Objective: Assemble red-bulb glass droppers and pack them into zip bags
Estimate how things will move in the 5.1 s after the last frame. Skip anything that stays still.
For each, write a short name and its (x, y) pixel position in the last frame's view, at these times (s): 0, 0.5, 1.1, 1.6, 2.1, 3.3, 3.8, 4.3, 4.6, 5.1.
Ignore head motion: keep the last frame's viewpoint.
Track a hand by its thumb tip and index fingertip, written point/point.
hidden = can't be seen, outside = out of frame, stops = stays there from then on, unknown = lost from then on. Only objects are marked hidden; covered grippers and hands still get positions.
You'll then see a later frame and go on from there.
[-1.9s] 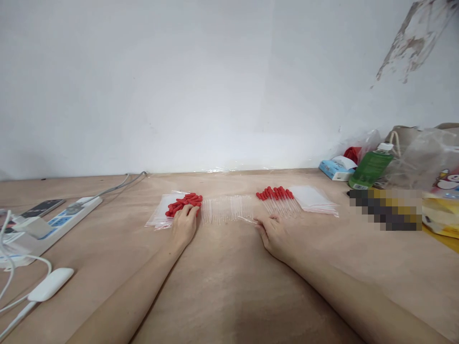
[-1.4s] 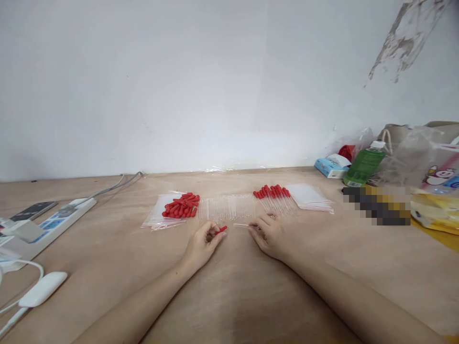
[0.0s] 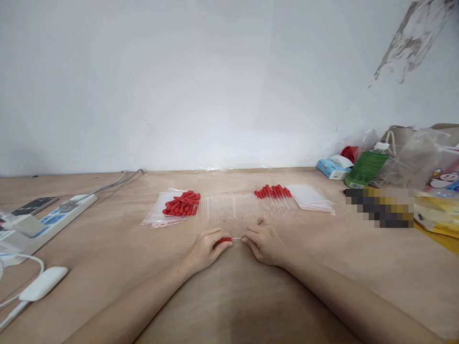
red rubber bulb: (225, 240) (248, 202) (257, 194) stops
clear glass dropper tube: (240, 239) (256, 212) hidden hidden hidden hidden hidden hidden hidden hidden
clear glass dropper tube: hidden hidden hidden hidden (245, 204) (244, 225) (241, 230) (240, 236) stops
left hand: (231, 242)/(234, 243) (224, 236)/(229, 229) (224, 237)/(231, 234) (208, 220)/(209, 221) (184, 204)/(185, 205) (223, 241)/(229, 228) (226, 234)/(230, 232) (228, 238)/(231, 238) (230, 242)/(234, 241) (229, 239)/(233, 232)
right hand: (246, 237)/(245, 242) (260, 214)/(263, 222) (260, 199)/(266, 207) (257, 205)/(259, 210) (250, 207)/(252, 212) (253, 229)/(247, 227) (251, 234)/(244, 233) (252, 235)/(244, 240) (249, 238)/(243, 239) (246, 238)/(245, 241)

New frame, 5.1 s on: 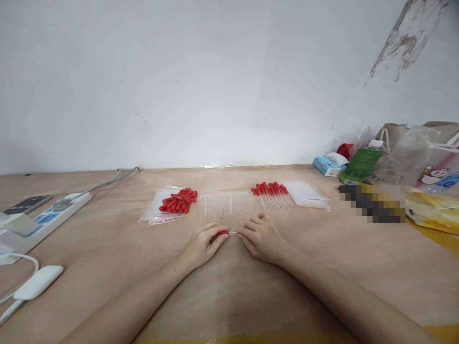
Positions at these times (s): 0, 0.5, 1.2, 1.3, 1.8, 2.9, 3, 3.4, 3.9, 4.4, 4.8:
red rubber bulb: (223, 232) (263, 183) hidden hidden hidden hidden hidden hidden hidden hidden hidden
clear glass dropper tube: (237, 232) (269, 193) hidden hidden hidden hidden hidden hidden hidden hidden hidden
red rubber bulb: hidden hidden hidden hidden hidden (174, 192) (175, 197) (215, 228) (219, 230) (220, 234) (221, 242)
clear glass dropper tube: hidden hidden hidden hidden (250, 196) (254, 212) (253, 213) (241, 226) (236, 232) (235, 236) (236, 241)
left hand: (225, 236)/(230, 229) (225, 238)/(226, 241) (226, 241)/(217, 250) (223, 235)/(215, 243) (186, 202)/(188, 201) (182, 189)/(183, 186) (185, 193)/(188, 190) (220, 231)/(216, 225) (223, 234)/(224, 231) (224, 235)/(227, 237) (228, 242)/(230, 245)
right hand: (242, 235)/(242, 237) (265, 193)/(267, 199) (254, 200)/(256, 205) (254, 200)/(256, 205) (254, 198)/(256, 203) (261, 217)/(254, 215) (260, 219)/(255, 219) (249, 230)/(249, 232) (242, 234)/(243, 238) (242, 238)/(241, 241) (244, 238)/(242, 243)

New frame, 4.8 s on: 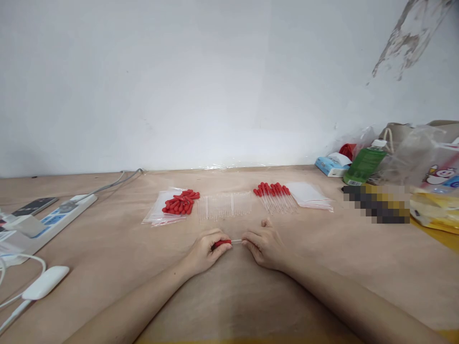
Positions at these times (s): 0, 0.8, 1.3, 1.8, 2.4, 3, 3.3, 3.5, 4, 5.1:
red rubber bulb: (224, 243) (247, 196) (254, 191) stops
clear glass dropper tube: (239, 242) (256, 207) (259, 200) hidden hidden hidden hidden hidden hidden hidden
red rubber bulb: hidden hidden hidden hidden hidden hidden (179, 206) (176, 208) (223, 235) (224, 238)
clear glass dropper tube: hidden hidden hidden hidden (252, 199) (248, 214) (248, 215) (248, 215) (245, 221) (240, 237)
left hand: (231, 243)/(233, 246) (224, 238)/(225, 224) (224, 238)/(226, 235) (215, 226)/(214, 226) (187, 205)/(185, 204) (185, 206)/(183, 205) (185, 207)/(183, 203) (182, 204)/(180, 201) (220, 236)/(226, 230) (229, 240)/(231, 241)
right hand: (246, 240)/(245, 244) (258, 210)/(258, 217) (258, 199)/(262, 207) (255, 203)/(257, 208) (257, 206)/(259, 209) (258, 220)/(259, 223) (258, 221)/(259, 224) (257, 221)/(259, 224) (258, 223)/(252, 225) (248, 239)/(240, 238)

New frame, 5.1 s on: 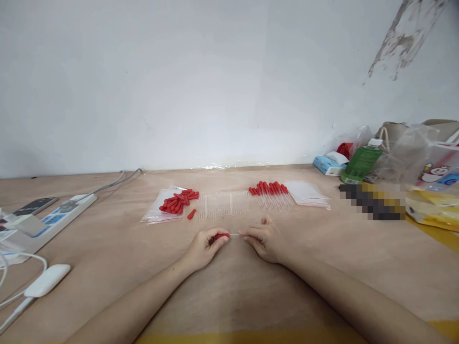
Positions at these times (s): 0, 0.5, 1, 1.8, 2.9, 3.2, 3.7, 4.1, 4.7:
red rubber bulb: (223, 236) (224, 241) (237, 212) (251, 191) hidden hidden hidden hidden hidden
clear glass dropper tube: (238, 234) (239, 240) (248, 220) hidden hidden hidden hidden hidden hidden
red rubber bulb: (191, 214) (191, 214) (191, 214) (191, 213) (216, 222) (224, 229) (224, 235) (225, 240) (225, 236)
clear glass dropper tube: hidden hidden hidden hidden (245, 213) (241, 228) (239, 235) stops
left hand: (227, 237)/(229, 239) (230, 242)/(232, 244) (216, 229)/(218, 219) (190, 215)/(188, 215) (216, 225)/(220, 221) (227, 233)/(229, 230) (228, 237)/(231, 236) (231, 243)/(233, 241) (229, 240)/(231, 232)
right hand: (247, 236)/(238, 236) (244, 239)/(239, 242) (252, 221)/(253, 225) (255, 195)/(262, 202) (253, 215)/(249, 215) (250, 232)/(242, 229) (248, 237)/(239, 237) (250, 238)/(241, 239) (244, 236)/(242, 240)

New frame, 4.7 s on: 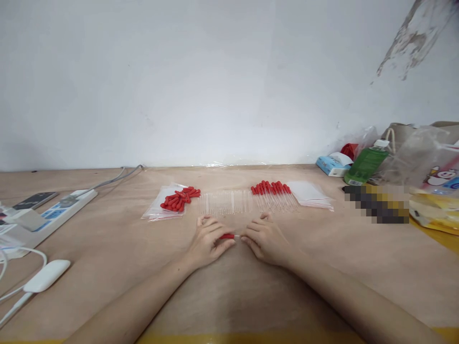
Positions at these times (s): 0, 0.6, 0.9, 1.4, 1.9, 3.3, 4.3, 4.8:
red rubber bulb: (227, 236) (272, 185) hidden hidden hidden hidden hidden hidden
clear glass dropper tube: (240, 236) (279, 194) hidden hidden hidden hidden hidden hidden
red rubber bulb: hidden hidden hidden hidden hidden (223, 226) (226, 235) (225, 237)
clear glass dropper tube: hidden hidden hidden hidden (253, 208) (238, 226) (240, 232) (240, 235)
left hand: (231, 240)/(232, 231) (186, 203)/(178, 191) (193, 208)/(184, 197) (190, 204)/(187, 198) (190, 200)/(194, 204) (225, 229)/(229, 228) (229, 238)/(233, 238) (230, 240)/(232, 241)
right hand: (246, 236)/(244, 240) (276, 191)/(279, 196) (258, 195)/(260, 199) (251, 199)/(254, 203) (258, 212)/(261, 218) (250, 230)/(244, 229) (251, 230)/(244, 233) (245, 234)/(242, 238)

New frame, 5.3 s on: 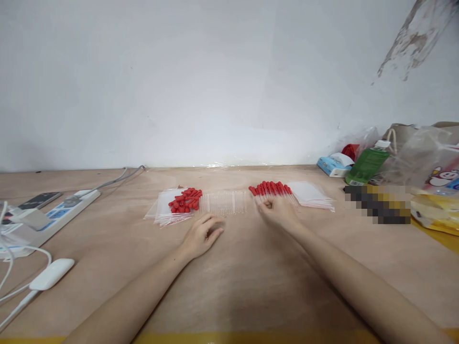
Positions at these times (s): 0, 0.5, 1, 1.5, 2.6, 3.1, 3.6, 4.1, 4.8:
red rubber bulb: hidden hidden hidden hidden (223, 224) (226, 225) (227, 232) (227, 236) (262, 181)
clear glass dropper tube: hidden hidden hidden (252, 200) (243, 224) (243, 222) (242, 230) (241, 234) (270, 192)
left hand: (220, 229)/(225, 222) (221, 230)/(226, 229) (218, 225)/(219, 224) (196, 205)/(197, 205) (226, 225)/(229, 224) (229, 228)/(231, 224) (232, 234)/(234, 235) (234, 239)/(233, 239) (221, 226)/(223, 213)
right hand: (262, 204)/(263, 211) (259, 195)/(263, 203) (254, 202)/(256, 206) (260, 206)/(263, 210) (252, 227)/(250, 228) (252, 228)/(248, 228) (251, 229)/(246, 232) (246, 234)/(243, 237) (273, 197)/(271, 199)

